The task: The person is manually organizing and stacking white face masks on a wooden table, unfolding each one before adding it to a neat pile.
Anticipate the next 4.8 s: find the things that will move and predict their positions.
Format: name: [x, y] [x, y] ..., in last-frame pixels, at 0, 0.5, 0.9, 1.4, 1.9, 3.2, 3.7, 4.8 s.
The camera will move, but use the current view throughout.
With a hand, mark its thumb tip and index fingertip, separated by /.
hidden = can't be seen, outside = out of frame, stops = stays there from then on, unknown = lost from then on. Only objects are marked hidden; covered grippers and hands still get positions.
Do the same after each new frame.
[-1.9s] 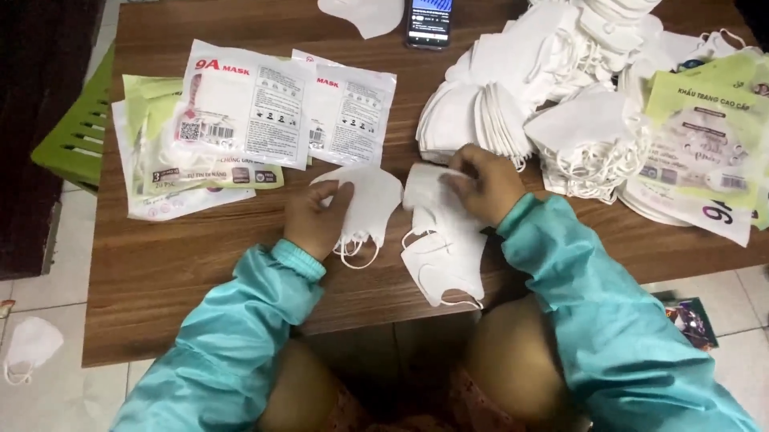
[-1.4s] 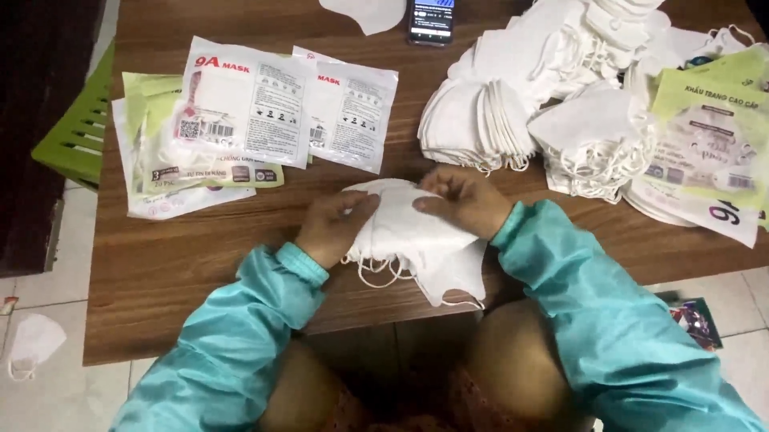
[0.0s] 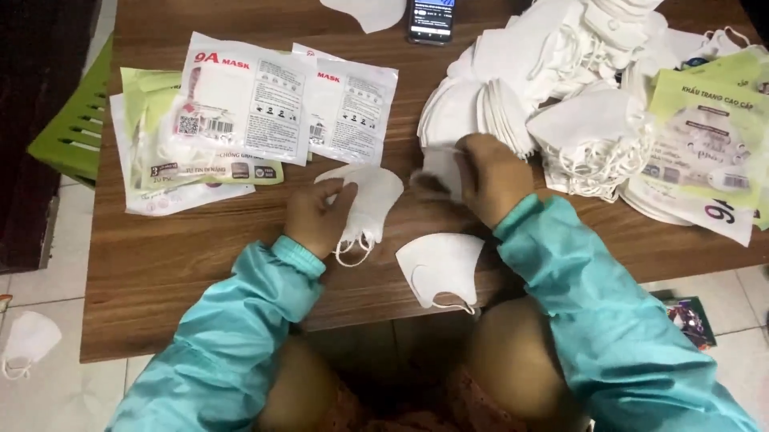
stack of white face masks: [367, 204] [369, 219] [377, 227] [379, 205] [374, 200] [396, 217] [394, 216] [387, 210]
white face mask: [442, 174] [419, 225] [413, 231] hidden hidden hidden hidden hidden
bundle of folded white masks: [503, 115] [503, 115] [503, 115] [503, 115] [503, 115] [503, 115] [492, 121] [469, 217]
left hand: [347, 185]/[350, 187] [369, 197]/[373, 197] [382, 207]/[383, 208] [357, 187]/[355, 188] [348, 184]/[352, 185] [378, 199]/[376, 198] [378, 201]/[374, 201] [370, 196]/[370, 194]
right hand: [462, 160]/[458, 147] [421, 200]/[419, 191] [408, 211]/[406, 203] [427, 220]/[435, 205] [438, 236]/[438, 227] [483, 143]/[494, 121] [485, 146]/[510, 97] [448, 203]/[464, 148]

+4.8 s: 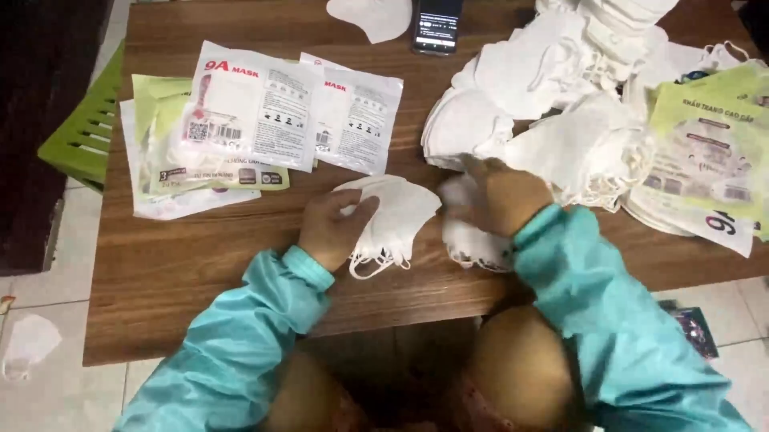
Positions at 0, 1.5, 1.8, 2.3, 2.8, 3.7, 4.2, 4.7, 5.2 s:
stack of white face masks: [390, 217] [372, 208] [376, 210] [399, 225] [406, 231] [390, 236] [395, 237] [409, 241] [376, 212]
bundle of folded white masks: [472, 226] [475, 253] [479, 246] [494, 230] [494, 234] [483, 250] stops
left hand: [374, 203]/[374, 201] [350, 189]/[350, 189] [354, 194]/[354, 194] [375, 204]/[376, 204] [389, 213]/[384, 210] [395, 211]/[400, 210] [398, 215]/[405, 210] [405, 232]/[415, 218] [358, 177]/[369, 181]
right hand: [451, 211]/[468, 157] [513, 227]/[478, 232] [482, 241]/[470, 227] [504, 215]/[493, 191] [499, 226]/[509, 188] [435, 223]/[429, 213] [423, 221]/[424, 201] [422, 229]/[420, 214] [465, 201]/[461, 184]

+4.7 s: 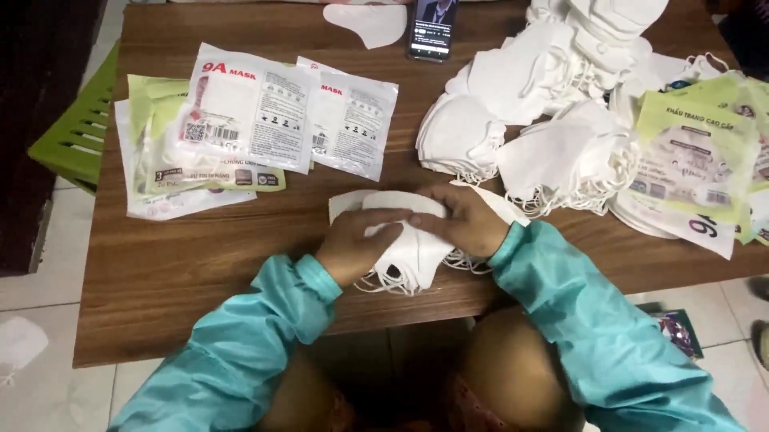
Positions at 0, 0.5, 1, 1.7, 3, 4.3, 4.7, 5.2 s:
stack of white face masks: [399, 238] [367, 209] [345, 188] [371, 203] [395, 219] [391, 209] [383, 214] [390, 234]
white face mask: hidden hidden hidden hidden [463, 199] [473, 187] [455, 205] [430, 231]
left hand: [395, 229]/[405, 216] [350, 174]/[360, 179] [303, 156]/[321, 160] [345, 176]/[358, 182] [378, 200]/[378, 203] [364, 193]/[366, 196] [376, 197]/[371, 200] [390, 211]/[395, 219]
right hand: [412, 226]/[410, 212] [453, 201]/[449, 184] [377, 222]/[384, 184] [499, 203]/[497, 172] [466, 189]/[467, 178] [494, 157]/[498, 149] [469, 177]/[470, 165] [435, 203]/[434, 198]

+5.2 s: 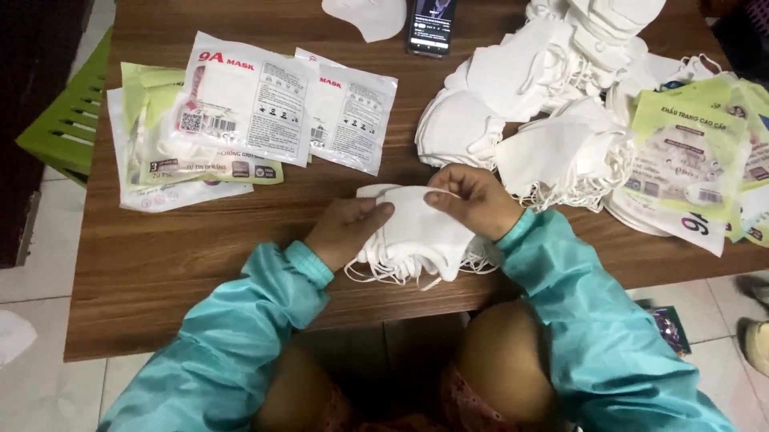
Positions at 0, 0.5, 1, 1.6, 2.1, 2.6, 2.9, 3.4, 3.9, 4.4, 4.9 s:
stack of white face masks: [387, 230] [390, 233] [399, 229] [400, 231] [396, 227] [374, 227] [383, 232] [403, 232] [400, 233] [399, 229] [384, 212]
white face mask: hidden hidden hidden hidden [467, 160] [432, 217] [422, 229] hidden hidden hidden hidden
white face mask: hidden hidden hidden hidden hidden hidden hidden hidden hidden [472, 195] [454, 196]
left hand: [388, 207]/[391, 216] [391, 215]/[393, 223] [381, 210]/[382, 219] [381, 212]/[381, 222] [375, 206]/[375, 217] [378, 206]/[377, 211] [381, 208]/[384, 215] [382, 212]/[382, 219] [382, 214]/[379, 217] [376, 204]/[365, 198] [361, 188]/[367, 197]
right hand: [432, 200]/[431, 195] [422, 209]/[422, 200] [472, 208]/[484, 176] [470, 209]/[482, 174] [500, 146]/[503, 139] [444, 192]/[442, 183] [431, 204]/[429, 199] [447, 202]/[446, 192] [466, 212]/[486, 180] [495, 186]/[499, 172] [468, 184]/[474, 173]

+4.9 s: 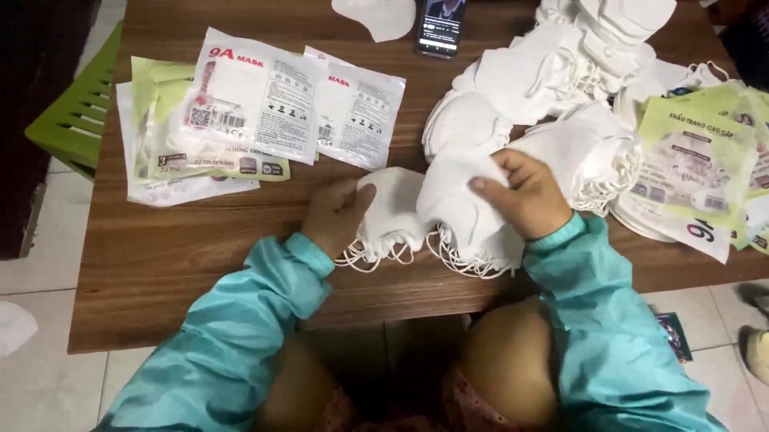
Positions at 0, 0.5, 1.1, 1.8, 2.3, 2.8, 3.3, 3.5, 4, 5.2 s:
stack of white face masks: [389, 210] [384, 220] [386, 220] [391, 217] [380, 226] [390, 225] [338, 176] [348, 193] [338, 166] [400, 181]
bundle of folded white masks: [475, 247] [475, 247] [475, 247] [475, 247] [475, 247] [475, 247] [475, 247] [475, 247] [464, 177] [481, 221]
white face mask: [460, 196] [426, 217] [438, 198] [537, 159] [427, 226] [417, 224] hidden hidden hidden hidden
left hand: [367, 186]/[372, 195] [379, 197]/[387, 199] [374, 190]/[382, 194] [357, 184]/[361, 188] [379, 194]/[386, 199] [381, 194]/[388, 204] [300, 150]/[299, 142] [310, 167]/[297, 124] [313, 167]/[307, 133] [391, 162]/[394, 154]
right hand: [475, 184]/[481, 174] [435, 207]/[440, 199] [443, 187]/[449, 180] [558, 135]/[545, 133] [435, 206]/[437, 204] [415, 206]/[420, 204] [370, 209]/[387, 185] [387, 224]/[404, 189] [444, 200]/[446, 161] [522, 185]/[518, 174]

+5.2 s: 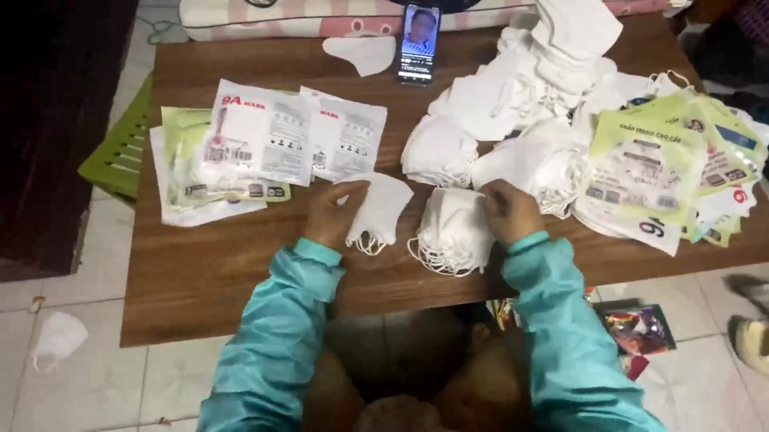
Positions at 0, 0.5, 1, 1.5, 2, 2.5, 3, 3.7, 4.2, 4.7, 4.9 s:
stack of white face masks: [376, 209] [400, 227] [368, 217] [383, 215] [388, 222] [387, 219] [379, 215] [386, 240] [392, 231] stops
bundle of folded white masks: [453, 236] [453, 236] [453, 229] [455, 201] [453, 186] stops
white face mask: [461, 216] [431, 240] hidden hidden hidden hidden hidden hidden hidden hidden hidden
white face mask: hidden hidden hidden hidden hidden hidden [454, 201] [410, 236] hidden hidden hidden
left hand: [367, 193]/[368, 186] [418, 209]/[410, 206] [344, 199]/[342, 197] [351, 197]/[358, 195] [361, 204]/[365, 201] [362, 204]/[363, 201] [362, 204]/[364, 205] [383, 219]/[386, 225] [377, 216]/[378, 226] [376, 217]/[375, 224] [370, 214]/[372, 219]
right hand: [487, 203]/[484, 192] [444, 213]/[439, 205] [450, 263]/[459, 228] [455, 229]/[456, 202] [448, 205]/[464, 170] [468, 184]/[468, 173] [477, 177]/[478, 171] [425, 212]/[422, 205] [447, 209]/[465, 179] [466, 200]/[470, 182] [481, 183]/[483, 176]

